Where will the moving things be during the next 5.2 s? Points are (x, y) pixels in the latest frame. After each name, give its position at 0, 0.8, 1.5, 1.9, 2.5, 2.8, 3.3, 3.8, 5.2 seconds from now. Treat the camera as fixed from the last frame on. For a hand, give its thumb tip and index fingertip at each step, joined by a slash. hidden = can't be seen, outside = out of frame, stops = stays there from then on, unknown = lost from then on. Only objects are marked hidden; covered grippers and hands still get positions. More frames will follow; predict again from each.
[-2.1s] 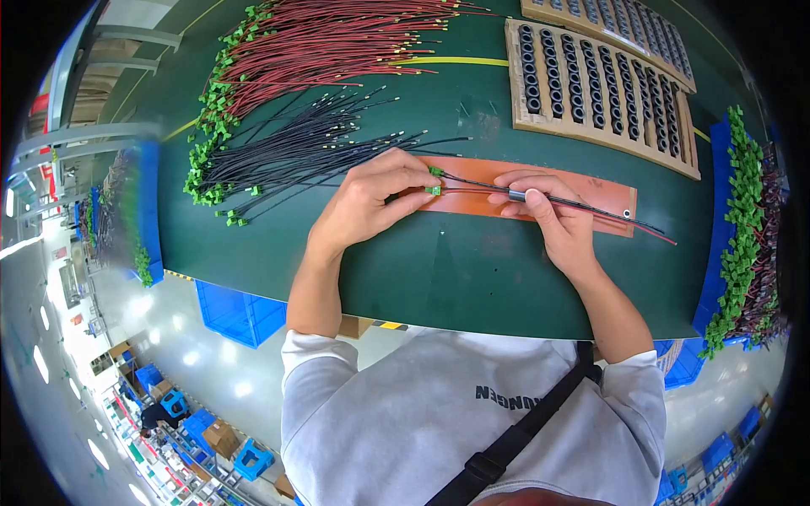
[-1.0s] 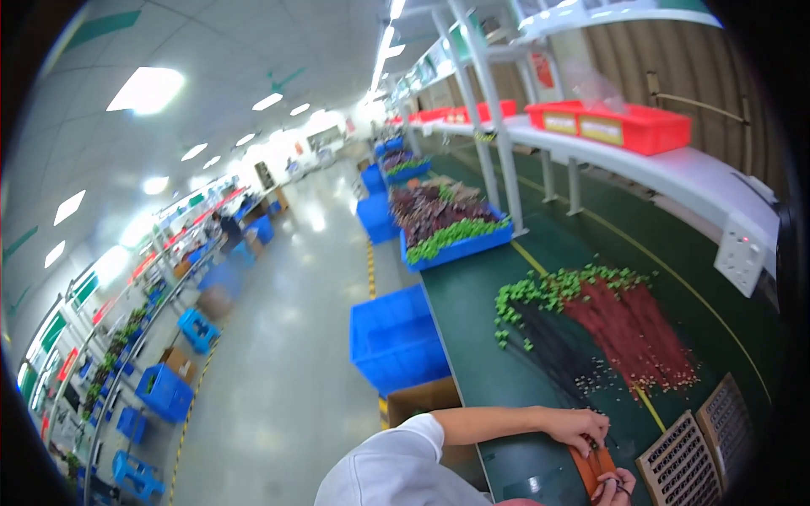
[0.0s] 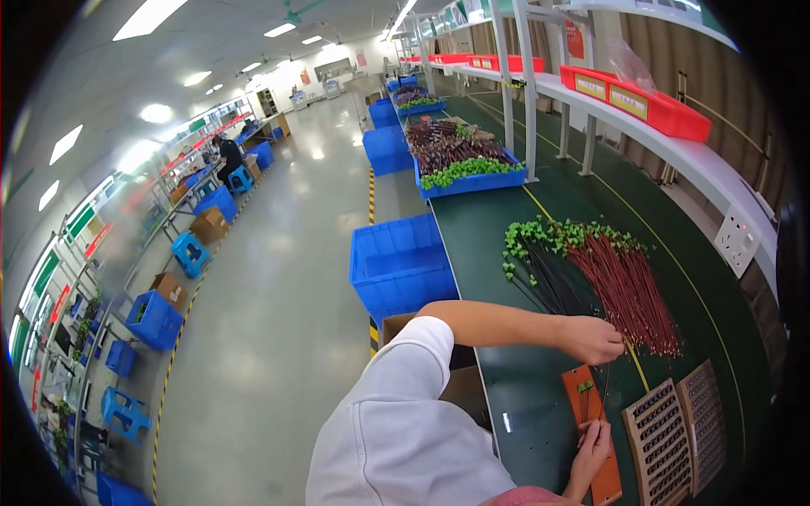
red and black wire pair with green connectors and ferrite core: (595, 417) (595, 428) (593, 428) (592, 428) (593, 428) (593, 428) (588, 427) (592, 423) (602, 446)
left hand: (600, 358)/(602, 351) (601, 401)/(604, 398) (589, 409)/(593, 407) (588, 405)/(592, 400) (588, 409)/(591, 405) (579, 423)/(582, 416) (575, 428)/(583, 424) (588, 431)/(604, 419) (604, 448)/(597, 453)
right hand: (597, 421)/(587, 430) (607, 425)/(594, 424) (607, 425)/(594, 424) (606, 425)/(593, 424) (605, 426)/(593, 424) (607, 426)/(593, 424) (602, 425)/(601, 420) (599, 428)/(598, 419) (611, 457)/(606, 460)

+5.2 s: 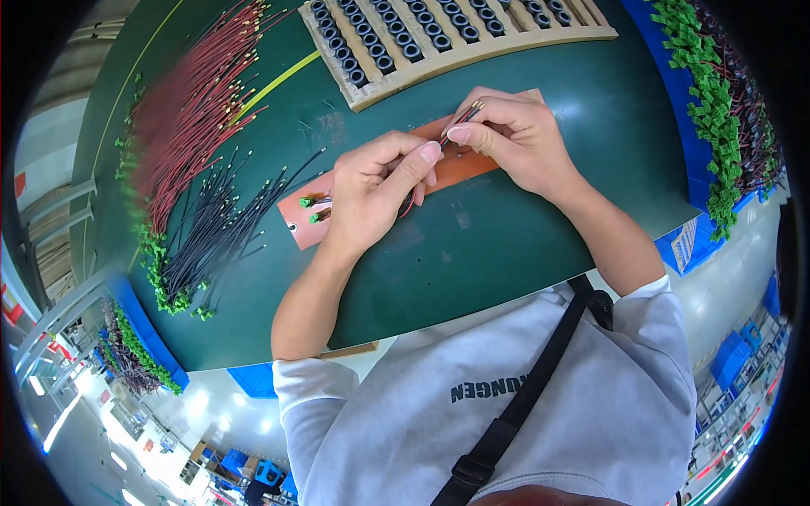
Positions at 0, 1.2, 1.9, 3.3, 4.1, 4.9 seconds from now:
red and black wire pair with green connectors and ferrite core: (424, 152) (416, 166) (423, 159) (435, 144) (439, 157) (434, 155)
left hand: (429, 150)/(439, 157) (403, 171)/(387, 161) (417, 170)/(409, 161) (461, 144)/(460, 110) (500, 123)/(492, 136) (497, 111)/(493, 120)
right hand: (452, 133)/(454, 135) (481, 135)/(498, 138) (467, 144)/(486, 145) (514, 118)/(530, 127) (502, 106)/(527, 119) (504, 109)/(525, 119)

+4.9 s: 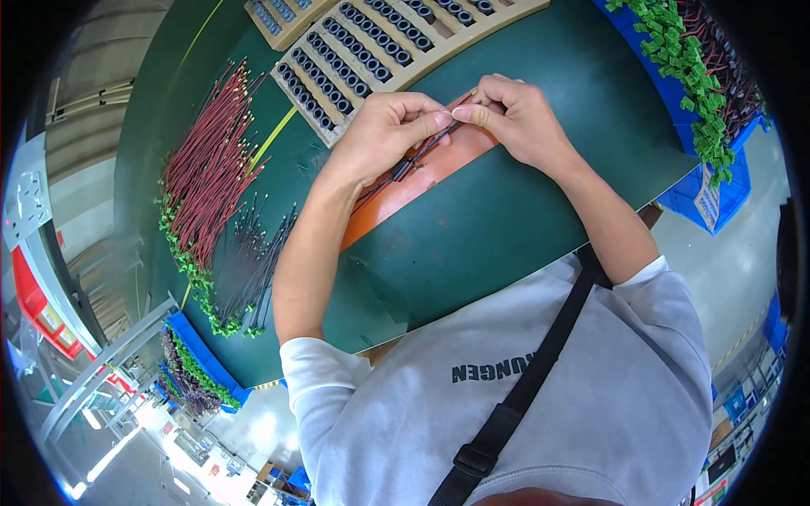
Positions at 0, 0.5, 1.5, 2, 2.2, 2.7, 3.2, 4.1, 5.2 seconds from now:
left hand: (447, 116)/(450, 124) (423, 143)/(418, 133) (410, 179)/(403, 150) (413, 175)/(396, 161) (415, 177)/(399, 166) (416, 180)/(399, 167) (417, 181)/(404, 154) (418, 187)/(410, 162) (396, 186)/(393, 163)
right hand: (453, 112)/(481, 114) (456, 116)/(486, 119) (462, 112)/(489, 115) (448, 129)/(459, 112) (439, 139)/(433, 133) (448, 104)/(433, 132) (445, 119)/(436, 136) (448, 112)/(448, 124) (430, 144)/(426, 147)

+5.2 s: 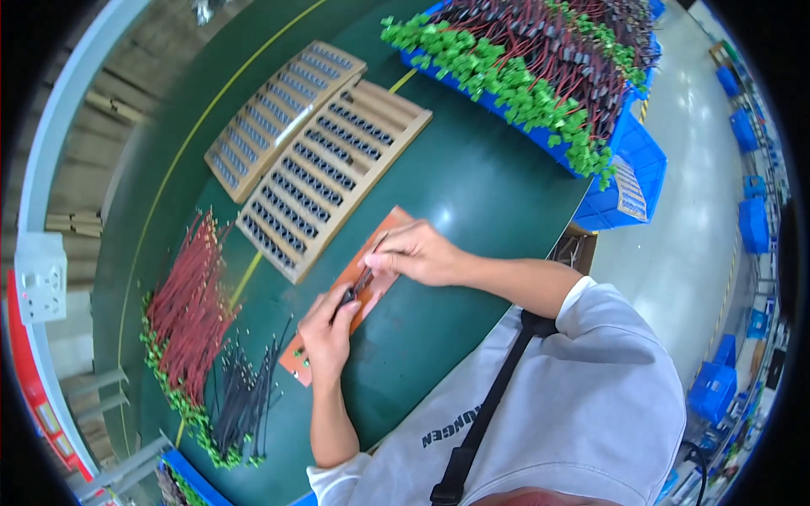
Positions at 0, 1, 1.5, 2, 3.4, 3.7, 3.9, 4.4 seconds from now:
red and black wire pair with green connectors and ferrite core: (351, 295) (354, 313) (444, 271) (622, 80) (608, 90) stops
left hand: (356, 303)/(349, 285) (356, 321)/(350, 325) (411, 356)/(407, 326) (409, 316)/(408, 310) unknown
right hand: (373, 261)/(371, 265) (367, 293)/(356, 298) (438, 236)/(424, 236) (624, 62)/(612, 61) (611, 101)/(605, 85) (629, 79)/(624, 62) (630, 75)/(624, 56) (627, 81)/(621, 68)

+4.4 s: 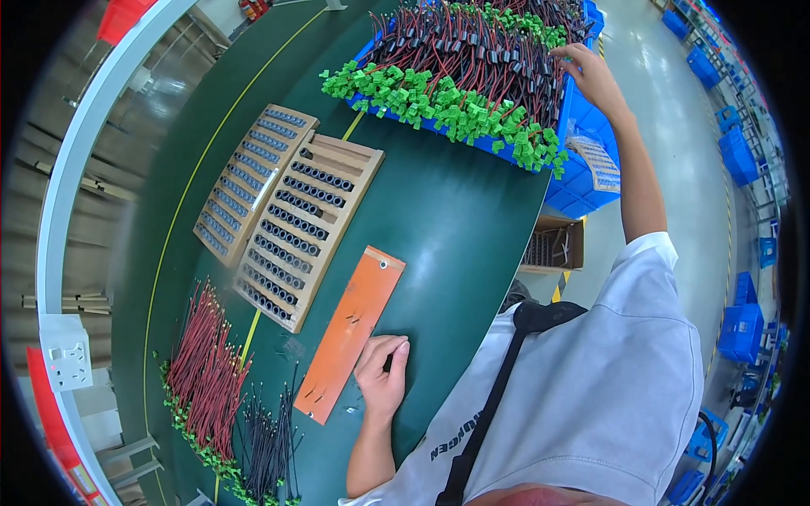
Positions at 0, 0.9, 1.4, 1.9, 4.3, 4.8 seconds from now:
red and black wire pair with green connectors: hidden hidden hidden hidden (255, 430) (179, 486)
right hand: (561, 61)/(552, 50) (550, 101)/(540, 91) (554, 65)/(547, 50) (549, 69)/(537, 52) unknown

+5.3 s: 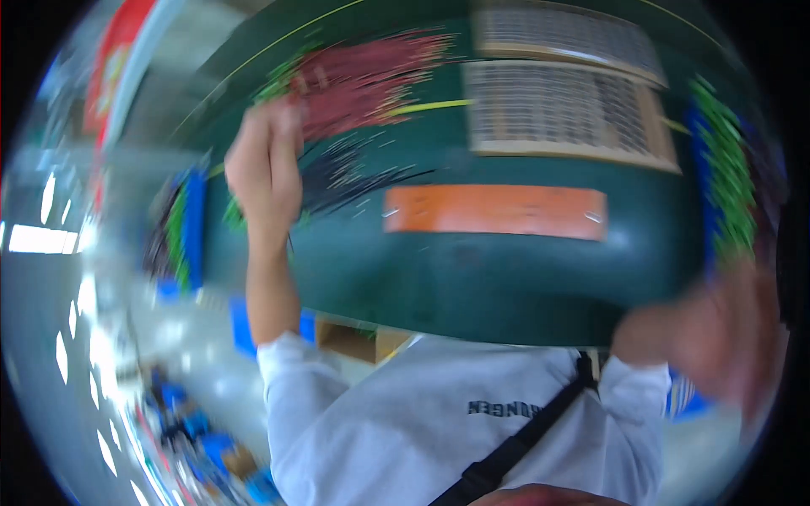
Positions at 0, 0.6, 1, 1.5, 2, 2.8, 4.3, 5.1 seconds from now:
red and black wire pair with green connectors: (285, 190) (449, 258) (449, 244) (447, 245) (448, 244) (471, 213) (489, 201) (485, 200)
dark gray ferrite core: hidden (512, 194) (541, 168) (533, 178) (508, 196) (526, 169) (457, 209) (451, 206)
left hand: (268, 130)/(280, 133) (492, 224)/(496, 229) (491, 207)/(503, 206) (499, 209)/(510, 213) (481, 209)/(492, 210) (462, 219)/(475, 223) (395, 218)/(402, 203) (393, 215)/(400, 192)
right hand: (752, 356)/(735, 340) (512, 202)/(516, 180) (552, 168)/(536, 149) (547, 179)/(533, 161) (509, 197)/(506, 178) (531, 168)/(502, 160) (469, 199)/(452, 196) (461, 199)/(446, 199)

